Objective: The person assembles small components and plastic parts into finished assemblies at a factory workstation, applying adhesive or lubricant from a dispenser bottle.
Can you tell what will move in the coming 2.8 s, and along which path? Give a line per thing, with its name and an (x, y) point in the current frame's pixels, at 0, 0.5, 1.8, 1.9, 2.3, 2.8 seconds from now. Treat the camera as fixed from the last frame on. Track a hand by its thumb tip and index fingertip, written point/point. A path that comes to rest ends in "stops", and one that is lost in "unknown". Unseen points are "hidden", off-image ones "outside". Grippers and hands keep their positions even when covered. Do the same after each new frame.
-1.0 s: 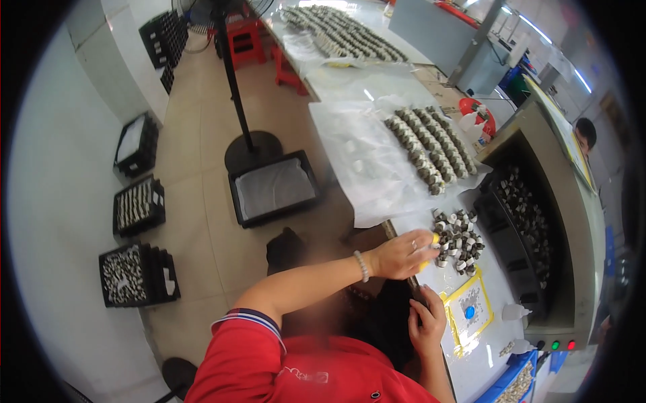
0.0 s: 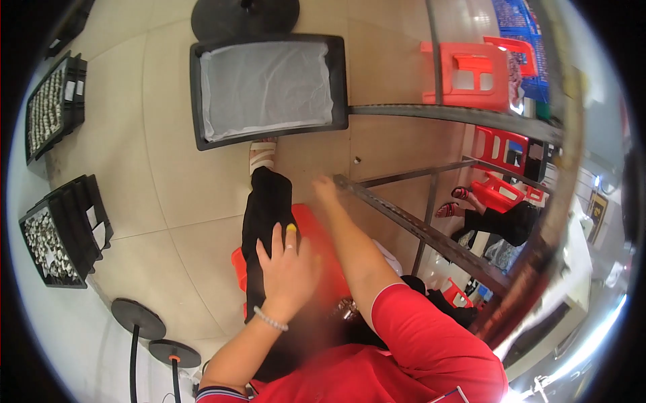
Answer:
small black-and-white component: (357, 159) (357, 159) (324, 146) (321, 136) outside (503, 355)
left hand: (315, 261)/(303, 240) (330, 272)/(322, 258) (346, 263)/(341, 253) (336, 254)/(330, 248) (330, 239)/(325, 227) (346, 295)/(344, 278)
right hand: (312, 181)/(317, 175) (357, 171)/(366, 163) (333, 138)/(330, 139) (330, 131)/(333, 127) outside (494, 341)/(504, 331)

